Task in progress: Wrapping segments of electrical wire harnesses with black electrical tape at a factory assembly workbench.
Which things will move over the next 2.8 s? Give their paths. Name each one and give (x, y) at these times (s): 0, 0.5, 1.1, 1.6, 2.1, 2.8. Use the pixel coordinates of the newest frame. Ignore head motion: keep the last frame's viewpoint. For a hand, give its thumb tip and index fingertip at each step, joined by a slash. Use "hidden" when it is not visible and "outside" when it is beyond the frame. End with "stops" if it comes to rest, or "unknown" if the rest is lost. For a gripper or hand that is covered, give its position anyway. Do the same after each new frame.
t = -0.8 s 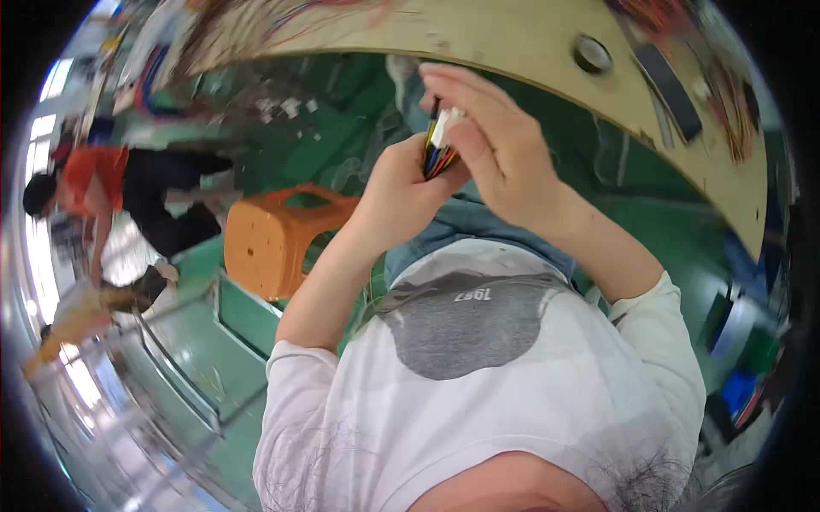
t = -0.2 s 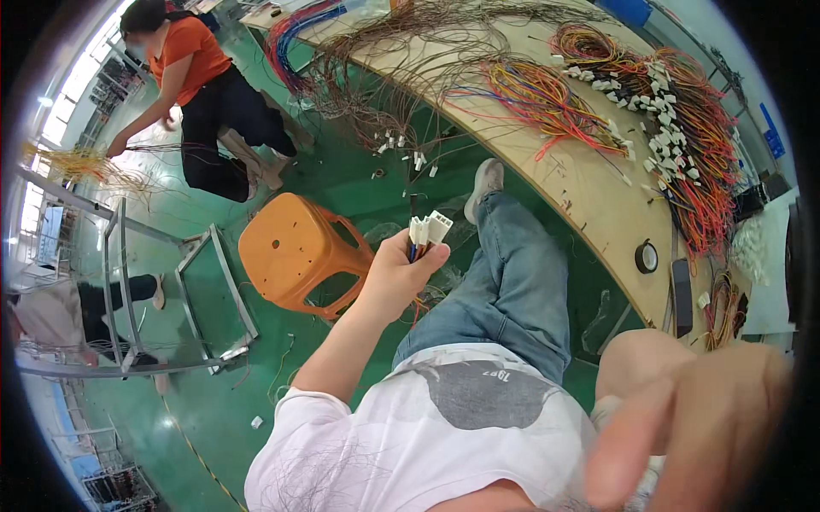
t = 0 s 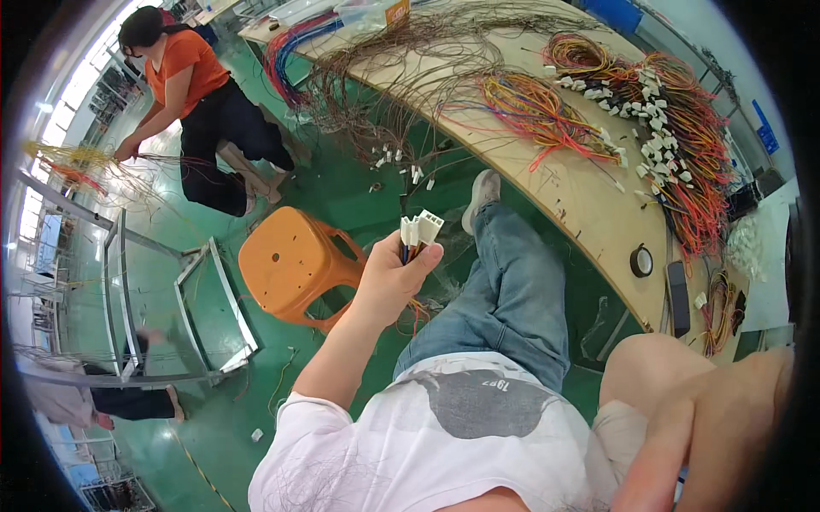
multicolored wire harness bundle with white connectors: (415, 242) (432, 228) (310, 266) (482, 328) (441, 231) (404, 220)
left hand: (441, 246)/(434, 251) (457, 249)/(456, 232) (225, 196)/(225, 216) (423, 281)/(437, 259) (194, 237)/(192, 287) (193, 203)/(188, 219)
right hand: (725, 450)/(690, 429) (511, 325)/(457, 209) (440, 309)/(449, 322) (555, 305)/(574, 325) (578, 286)/(592, 303) (551, 265)/(565, 274)

